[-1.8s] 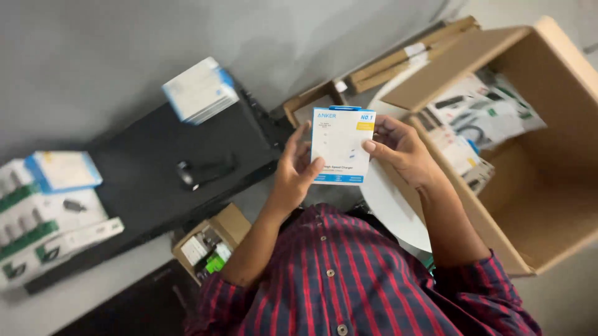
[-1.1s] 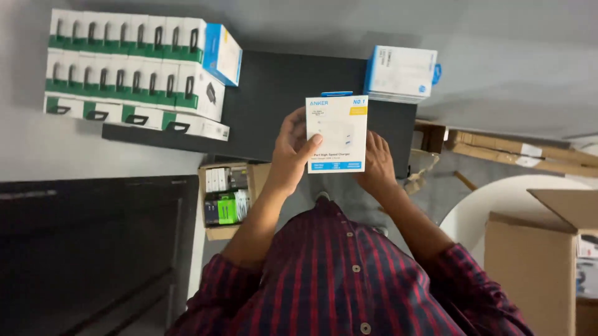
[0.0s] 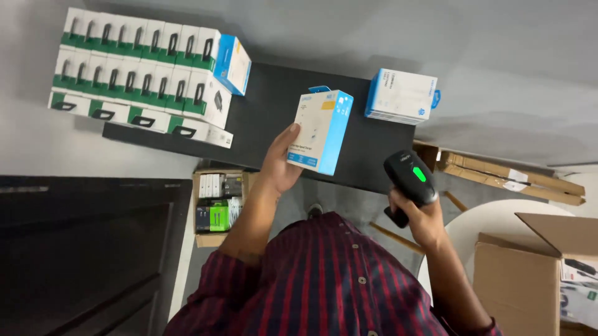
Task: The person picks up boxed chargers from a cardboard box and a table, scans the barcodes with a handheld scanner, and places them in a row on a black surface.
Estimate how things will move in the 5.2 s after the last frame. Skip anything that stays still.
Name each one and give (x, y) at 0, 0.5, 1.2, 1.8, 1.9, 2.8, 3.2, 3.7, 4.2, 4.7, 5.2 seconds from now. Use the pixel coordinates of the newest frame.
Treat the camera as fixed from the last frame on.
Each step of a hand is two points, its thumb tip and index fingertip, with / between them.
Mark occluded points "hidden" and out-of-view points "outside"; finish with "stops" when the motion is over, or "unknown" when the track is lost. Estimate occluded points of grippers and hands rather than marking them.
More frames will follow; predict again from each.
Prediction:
white and blue Anker charger box: (320, 131) (321, 110) (319, 119) (319, 123) (317, 123) (312, 122) (311, 120) (300, 119) (261, 122) (257, 120) (258, 117)
black handheld barcode scanner: (409, 182) (400, 194) (396, 204) (396, 205) (395, 205) (390, 203) (390, 201) (375, 172) (351, 135) (346, 137) (346, 137)
left hand: (296, 128)/(312, 118) (311, 121)/(297, 103) (311, 128)/(297, 109) (304, 114)/(299, 114) (302, 113)/(300, 114) (294, 113)/(288, 113) (296, 112)/(287, 112) (290, 120)/(268, 113) (261, 140)/(234, 128) (263, 139)/(241, 131) (262, 137)/(244, 128)
right hand: (391, 191)/(393, 205) (377, 209)/(383, 222) (365, 216)/(375, 231) (369, 218)/(380, 231) (367, 216)/(380, 234) (365, 214)/(379, 233) (365, 215)/(380, 233) (370, 187)/(378, 181) (356, 155)/(361, 139) (308, 144)/(317, 113) (267, 145)/(268, 99)

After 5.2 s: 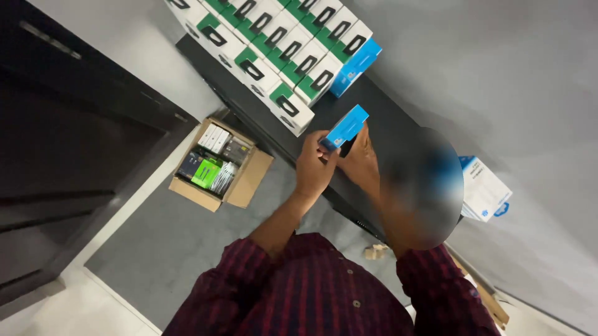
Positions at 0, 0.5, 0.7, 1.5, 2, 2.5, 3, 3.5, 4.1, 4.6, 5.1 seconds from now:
white and blue Anker charger box: (344, 129) (331, 107) (330, 101) (334, 94) (316, 98) stops
white and blue Anker charger box: hidden hidden hidden hidden hidden outside outside outside outside outside (453, 277)
left hand: (336, 150)/(326, 132) (324, 169)/(310, 150) (325, 173)/(315, 152) (320, 179)/(316, 161) (364, 211)/(365, 202) outside outside outside outside outside/(487, 315) (411, 252)/(416, 222)
right hand: (332, 157)/(361, 119) (315, 137)/(350, 99) (314, 133)/(349, 97) (322, 129)/(352, 97) (401, 214)/(420, 196) outside outside outside outside outside (458, 270)/(451, 245)

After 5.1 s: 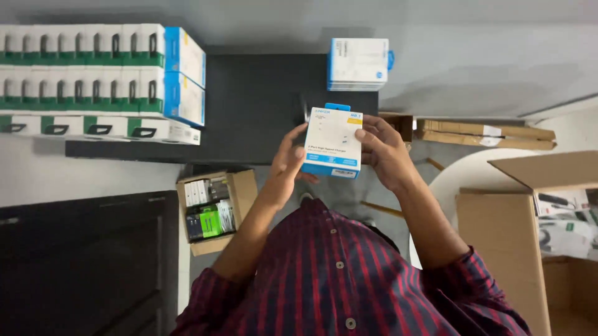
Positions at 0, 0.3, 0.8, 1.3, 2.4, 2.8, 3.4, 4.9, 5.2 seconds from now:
white and blue Anker charger box: (334, 141) (297, 132) (232, 122) (235, 118) (245, 118) (242, 117) (242, 117) (225, 117) (227, 90)
black handheld barcode scanner: (303, 109) (303, 109) (308, 113) (343, 139) (351, 153) (349, 152) (349, 153) (316, 123) (312, 123)
left hand: (301, 150)/(304, 124) (288, 147)/(275, 124) (226, 128)/(215, 117) (227, 123)/(221, 116) (232, 120)/(226, 120) (233, 119)/(225, 119) (233, 118)/(224, 120) (246, 134)/(223, 127) (243, 110)/(226, 105)
right hand: (357, 132)/(355, 117) (345, 120)/(343, 106) (322, 134)/(319, 105) (333, 160)/(340, 171) (349, 177)/(371, 185) (348, 176)/(370, 184) (351, 178)/(371, 185) (311, 142)/(320, 102) (253, 103)/(258, 70)

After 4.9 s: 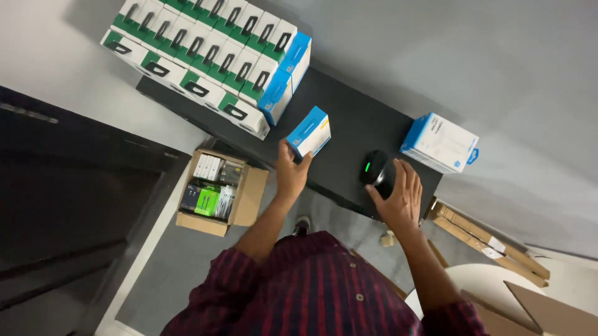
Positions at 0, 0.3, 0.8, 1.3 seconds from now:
white and blue Anker charger box: (309, 133) (325, 112) (320, 81) (317, 71)
left hand: (313, 153)/(294, 136) (321, 131)/(307, 118) (326, 111)/(300, 96) (329, 102)/(300, 94)
right hand: (366, 188)/(394, 159) (335, 130)/(352, 103) (327, 78)/(332, 69) (342, 53)/(330, 59)

